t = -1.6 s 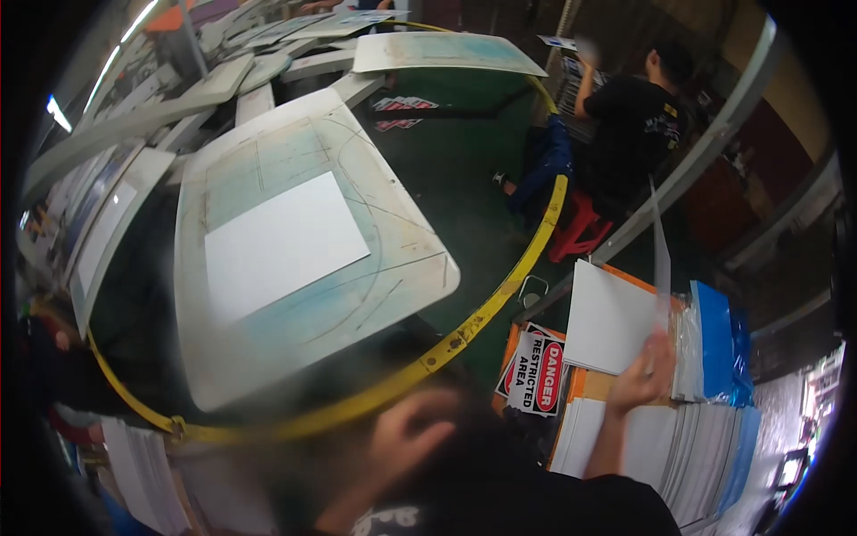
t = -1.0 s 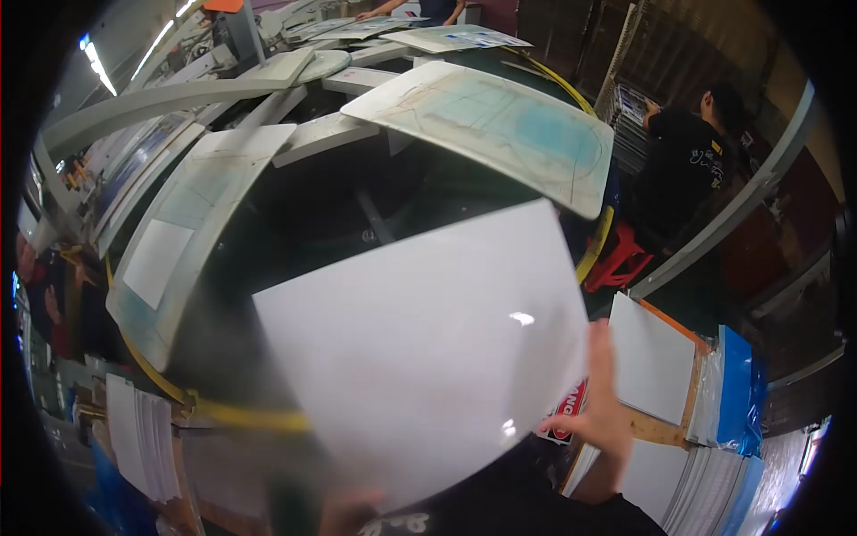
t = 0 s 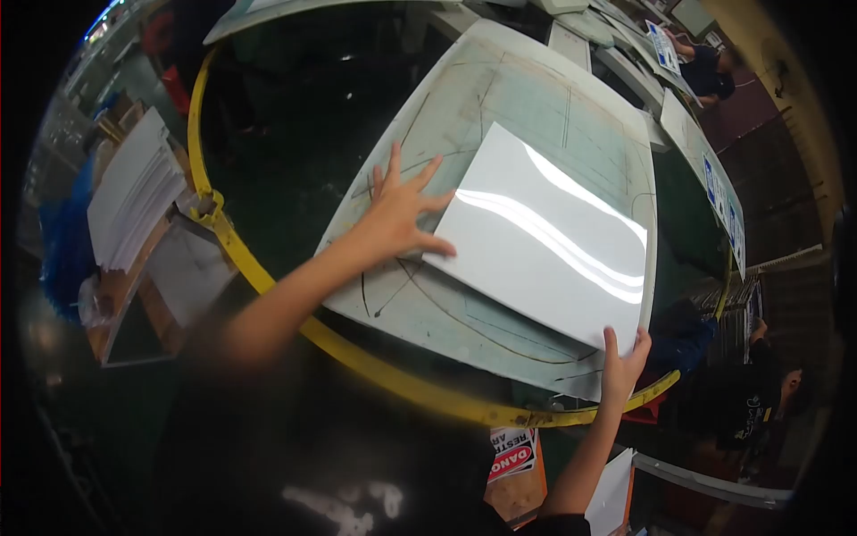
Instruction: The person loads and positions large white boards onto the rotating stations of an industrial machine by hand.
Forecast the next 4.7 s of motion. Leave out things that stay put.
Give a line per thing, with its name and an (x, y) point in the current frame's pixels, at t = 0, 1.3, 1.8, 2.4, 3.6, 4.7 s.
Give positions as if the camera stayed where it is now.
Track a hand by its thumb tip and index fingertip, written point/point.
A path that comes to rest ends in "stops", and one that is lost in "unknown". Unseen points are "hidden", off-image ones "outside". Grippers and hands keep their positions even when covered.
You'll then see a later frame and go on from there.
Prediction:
glossy white board: (549, 234) (539, 213) (538, 221) (555, 234) stops
glossy white board: (612, 496) (612, 496) (612, 496) (612, 496) (612, 496) (620, 514)
left hand: (449, 262)/(449, 202) (447, 230)/(444, 181) (449, 232)/(452, 180) (491, 287)/(527, 236) outside outside
right hand: (610, 331)/(638, 327) (595, 293)/(628, 295) (593, 298)/(629, 297) (583, 463)/(614, 444) (558, 517)/(579, 505) outside

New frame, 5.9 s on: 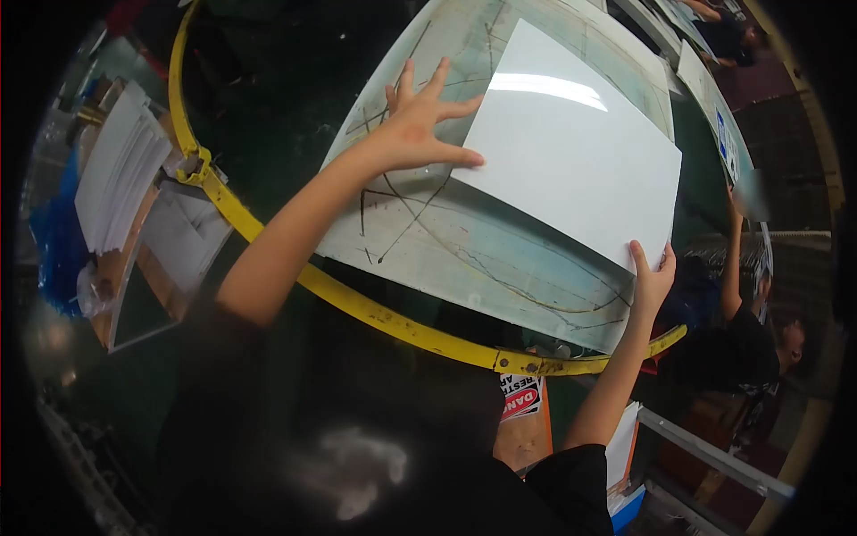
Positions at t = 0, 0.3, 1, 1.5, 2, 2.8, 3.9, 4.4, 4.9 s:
glossy white board: (576, 147) (555, 144) (551, 147) (545, 148) (550, 147) (552, 156) stops
left hand: (476, 174)/(478, 107) (450, 165)/(449, 107) (447, 167)/(447, 109) (448, 163)/(448, 114) (446, 164)/(450, 116) (320, 326)/(296, 289) (404, 393)/(418, 379) (437, 403)/(456, 400) (446, 410)/(460, 411)
right hand: (635, 243)/(661, 241) (618, 231)/(655, 229) (611, 230)/(649, 231) (605, 231)/(645, 229) (603, 234)/(643, 227) (519, 494)/(552, 479) (536, 502)/(540, 501) stops

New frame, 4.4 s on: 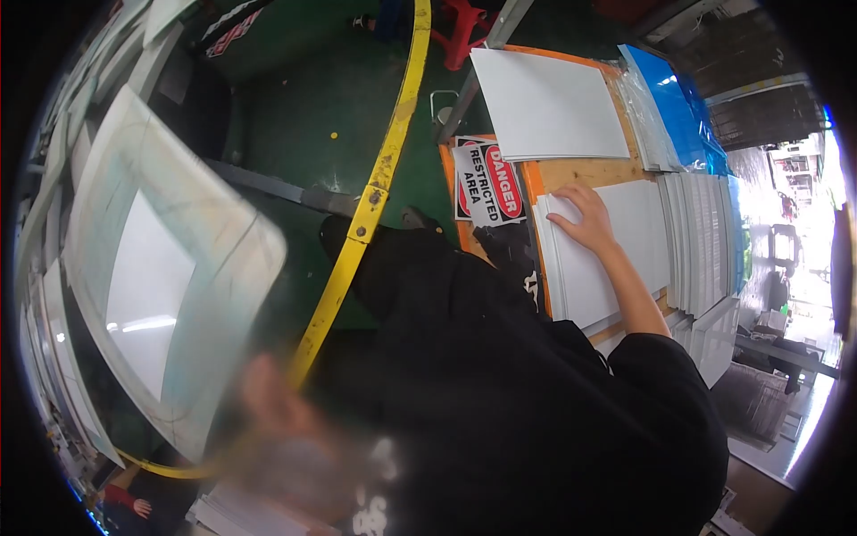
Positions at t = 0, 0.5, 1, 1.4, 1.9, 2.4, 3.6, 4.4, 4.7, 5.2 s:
glossy white board: (552, 106) (552, 106) (552, 106) (552, 106) (552, 106) (552, 106) (542, 97) (477, 113) (414, 125) (159, 196)
left hand: (268, 378)/(264, 365) (276, 371)/(276, 361) (279, 365)/(279, 352) (287, 359)/(286, 348) (293, 322)/(293, 311) (308, 308)/(310, 295) (327, 305)/(327, 287) (476, 166)/(483, 149) (357, 213)/(348, 177) (156, 302)/(135, 293)
right hand: (558, 212)/(561, 195) (561, 208)/(565, 196) (548, 190)/(549, 171) (521, 158)/(497, 137) (521, 150)/(501, 136) (514, 149)/(501, 141) (517, 153)/(510, 146) (507, 244)/(491, 207) (498, 185)/(529, 98) (260, 107)/(266, 60)

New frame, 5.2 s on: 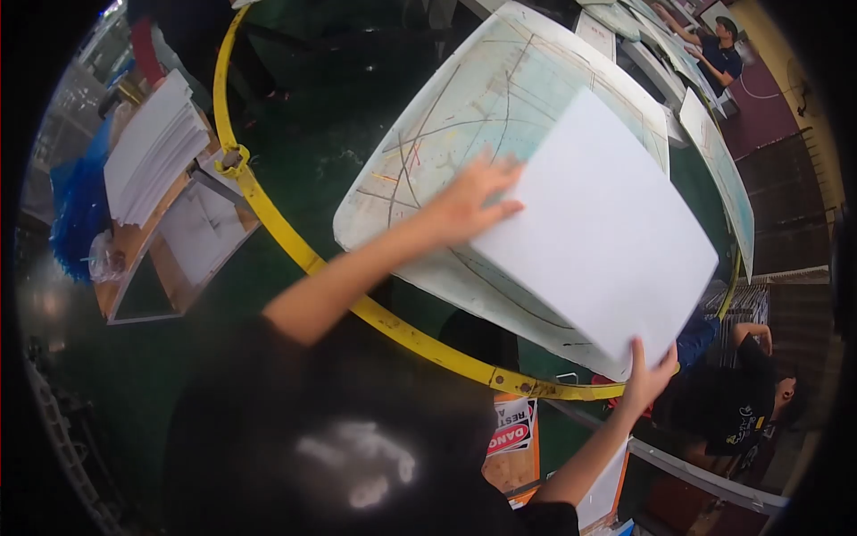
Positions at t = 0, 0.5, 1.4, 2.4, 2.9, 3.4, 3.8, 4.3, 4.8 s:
glossy white board: (603, 230) (519, 159) outside hidden hidden hidden hidden hidden hidden
left hand: (519, 216)/(521, 169) (436, 159)/(451, 114) (360, 319)/(372, 292) (468, 403)/(491, 386) unknown
right hand: (639, 339)/(667, 337) (571, 242)/(612, 245) (552, 486)/(586, 453) (558, 487)/(567, 475) (557, 482)/(564, 473) (556, 482)/(563, 474) (553, 486)/(560, 479) (550, 490)/(560, 484) (558, 523)/(585, 521)

